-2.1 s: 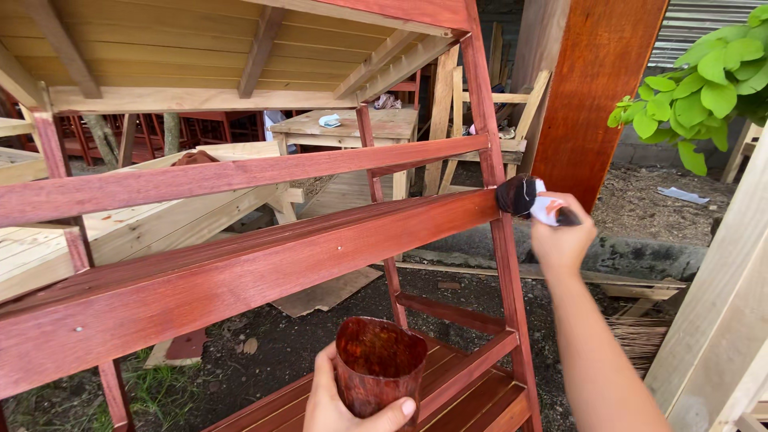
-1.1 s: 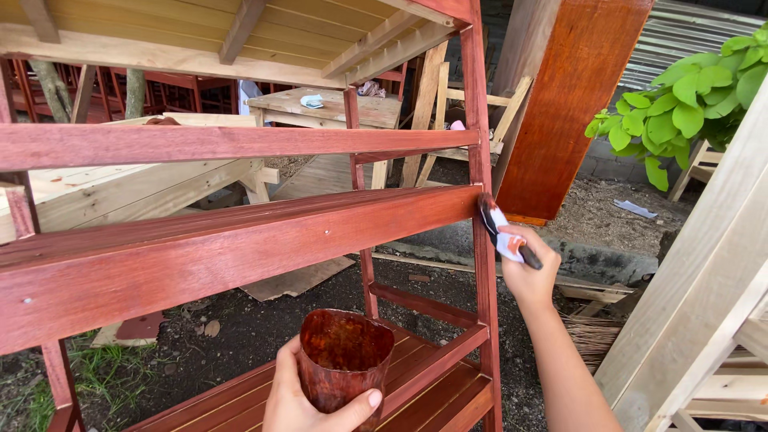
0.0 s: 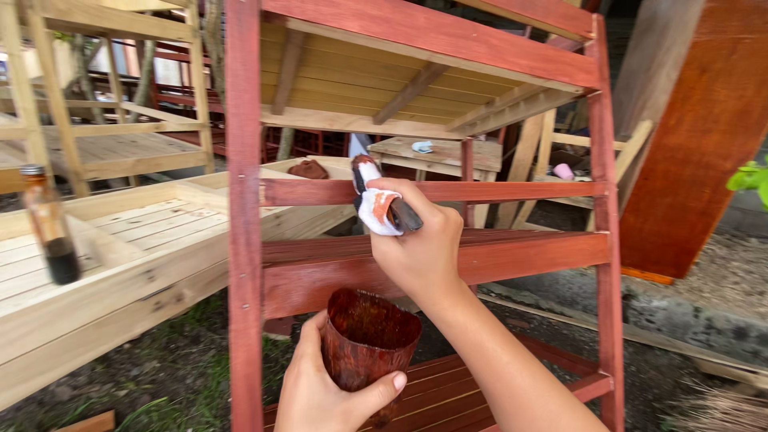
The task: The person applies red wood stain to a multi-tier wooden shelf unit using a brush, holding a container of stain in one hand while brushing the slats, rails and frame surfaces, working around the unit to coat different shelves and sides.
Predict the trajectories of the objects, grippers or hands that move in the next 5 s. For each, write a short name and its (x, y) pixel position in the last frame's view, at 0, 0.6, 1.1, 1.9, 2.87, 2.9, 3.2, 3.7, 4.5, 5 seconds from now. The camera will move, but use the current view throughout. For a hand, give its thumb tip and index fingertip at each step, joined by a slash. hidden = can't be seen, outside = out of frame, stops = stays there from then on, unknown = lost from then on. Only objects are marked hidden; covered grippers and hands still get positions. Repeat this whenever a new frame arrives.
stained cut plastic bottle cup: (368, 346) (193, 301) (307, 369) outside outside outside outside outside outside outside
cloth-wrapped paintbrush: (378, 198) (397, 184) (588, 212) outside outside outside outside outside outside outside
left hand: (401, 369)/(335, 302) (231, 312)/(184, 274) (335, 415)/(289, 335) outside/(367, 391) outside outside outside outside outside outside
right hand: (380, 209)/(378, 181) (391, 189)/(400, 168) (579, 208)/(591, 201) outside/(397, 427) outside outside outside outside outside outside

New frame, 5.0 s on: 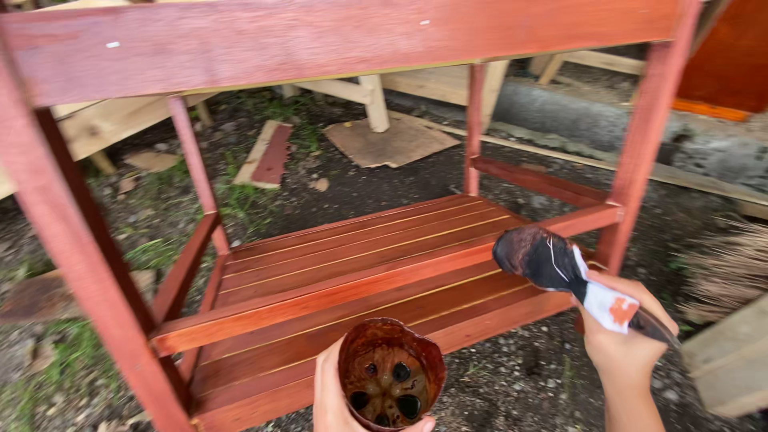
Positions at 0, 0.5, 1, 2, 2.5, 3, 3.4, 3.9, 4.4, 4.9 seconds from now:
stained cut plastic bottle cup: (390, 374) (402, 367) (415, 362) (450, 386) (496, 389) (515, 405) (496, 404) (535, 305) (520, 278) (512, 286)
cloth-wrapped paintbrush: (586, 286) (554, 282) (601, 245) (567, 335) (567, 415) outside (620, 407) (624, 177) (603, 198) (609, 151)
left hand: (428, 399)/(363, 322) (414, 379)/(376, 322) (409, 366)/(378, 323) (444, 384)/(413, 339) outside/(470, 338) outside/(495, 353) outside/(470, 354) (561, 363)/(494, 253) (555, 326)/(484, 227) (544, 334)/(476, 242)
right hand: (576, 292)/(590, 280) (550, 297)/(559, 281) (585, 270)/(600, 240) (553, 350)/(569, 320) outside/(558, 391) outside/(538, 427) (635, 426)/(634, 395) (623, 204)/(619, 184) (599, 206)/(579, 191) (594, 175)/(582, 162)

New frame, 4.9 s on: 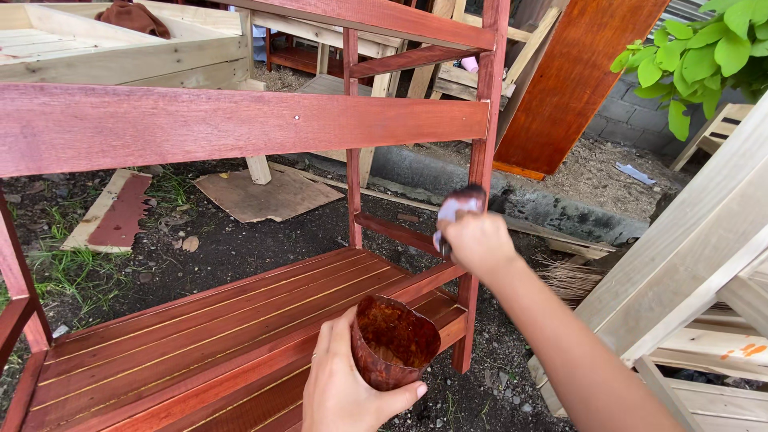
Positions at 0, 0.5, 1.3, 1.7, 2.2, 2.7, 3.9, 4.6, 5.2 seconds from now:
stained cut plastic bottle cup: (394, 343) (399, 360) (392, 400) (397, 406) (410, 404) (393, 417) (428, 296) (432, 297) (421, 332)
cloth-wrapped paintbrush: (457, 216) (481, 220) (468, 313) (459, 301) (499, 251) (545, 238) (505, 358) (524, 249) (498, 377)
left hand: (423, 386)/(360, 303) (431, 407)/(367, 318) outside/(361, 356) outside/(366, 360) outside/(377, 359) outside/(359, 370) (456, 333)/(402, 264) (460, 336)/(404, 267) (451, 371)/(396, 298)
right hand: (449, 235)/(439, 224) (465, 233)/(462, 218) (489, 328)/(478, 319) (459, 325)/(452, 318) (498, 251)/(488, 240) (551, 225)/(560, 216) (509, 335)/(518, 339) (522, 235)/(538, 234) (494, 366)/(501, 367)

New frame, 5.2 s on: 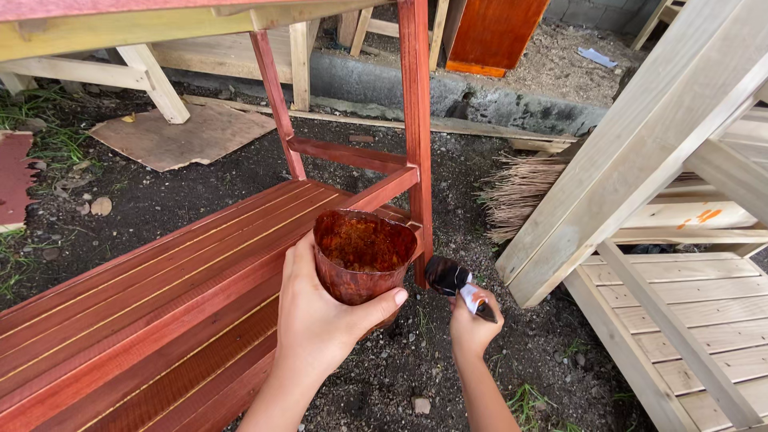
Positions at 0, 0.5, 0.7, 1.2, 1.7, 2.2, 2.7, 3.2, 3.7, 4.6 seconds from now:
stained cut plastic bottle cup: (364, 259) (360, 276) (364, 278) (383, 285) (404, 236) hidden hidden hidden hidden outside
cloth-wrapped paintbrush: (463, 287) (467, 281) (463, 305) (495, 299) (574, 277) (732, 81) hidden hidden hidden outside
left hand: (401, 296)/(330, 226) (399, 314)/(324, 239) (402, 318)/(327, 240) (413, 334)/(344, 241) (448, 305)/(323, 189) unknown
right hand: (459, 277)/(466, 276) (466, 280)/(472, 279) (460, 289)/(468, 286) (492, 293)/(510, 290) (577, 244)/(561, 238) (749, 37)/(703, 46) unknown

